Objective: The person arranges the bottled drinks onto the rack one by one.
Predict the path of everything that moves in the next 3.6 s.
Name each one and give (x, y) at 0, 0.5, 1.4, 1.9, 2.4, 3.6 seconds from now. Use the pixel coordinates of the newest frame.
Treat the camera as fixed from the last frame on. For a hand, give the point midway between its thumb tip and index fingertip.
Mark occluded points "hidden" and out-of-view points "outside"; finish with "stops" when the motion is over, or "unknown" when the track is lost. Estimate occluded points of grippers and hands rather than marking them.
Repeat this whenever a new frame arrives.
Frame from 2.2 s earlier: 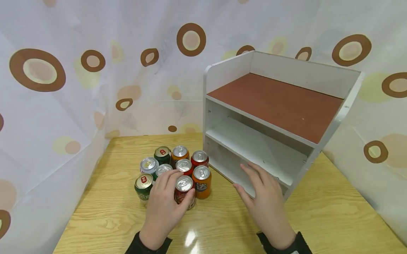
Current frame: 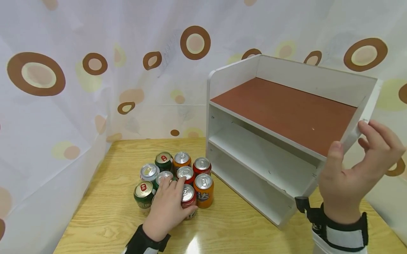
red Coca-Cola can: (188, 200) (188, 200) (189, 203) (188, 203) (184, 197) (180, 159)
left hand: (196, 190) (197, 190) (195, 195) (196, 196) (194, 190) (189, 150)

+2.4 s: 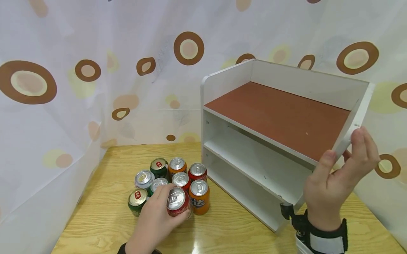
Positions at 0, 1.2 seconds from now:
red Coca-Cola can: (179, 204) (173, 166)
left hand: (189, 196) (183, 156)

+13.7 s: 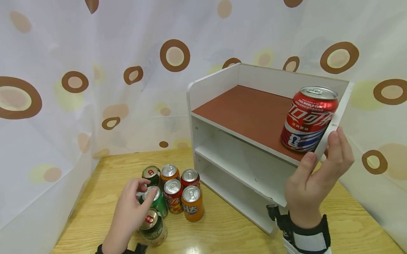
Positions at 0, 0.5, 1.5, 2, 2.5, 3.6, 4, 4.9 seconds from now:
green and white kvass can with gold top: (153, 227) (153, 227) (153, 227) (153, 226) (154, 226) (154, 229) (156, 230) (145, 204)
left hand: (161, 182) (157, 199) (161, 213) (164, 215) (164, 216) (166, 220) (168, 221) (156, 190)

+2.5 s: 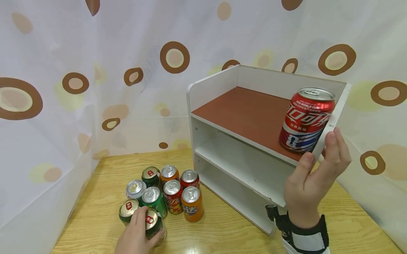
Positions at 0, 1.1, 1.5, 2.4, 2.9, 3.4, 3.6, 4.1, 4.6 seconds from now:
green and white kvass can with gold top: (153, 226) (154, 228) (156, 230) (145, 203) (148, 177) (166, 152) (173, 143) (193, 120) (202, 109)
left hand: (164, 216) (166, 220) (167, 221) (155, 191) (161, 165) (176, 142) (183, 133) (202, 112) (210, 101)

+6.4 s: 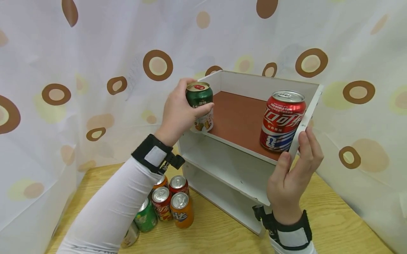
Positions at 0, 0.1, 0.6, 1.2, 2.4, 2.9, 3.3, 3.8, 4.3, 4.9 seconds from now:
green and white kvass can with gold top: (200, 107) (202, 107) (207, 105) (211, 103) (211, 103) (214, 103) (216, 103) (217, 103) (218, 103) (228, 105)
left hand: (209, 94) (210, 94) (215, 92) (218, 90) (212, 104) (215, 105) (216, 104) (216, 104) (218, 105) (227, 107)

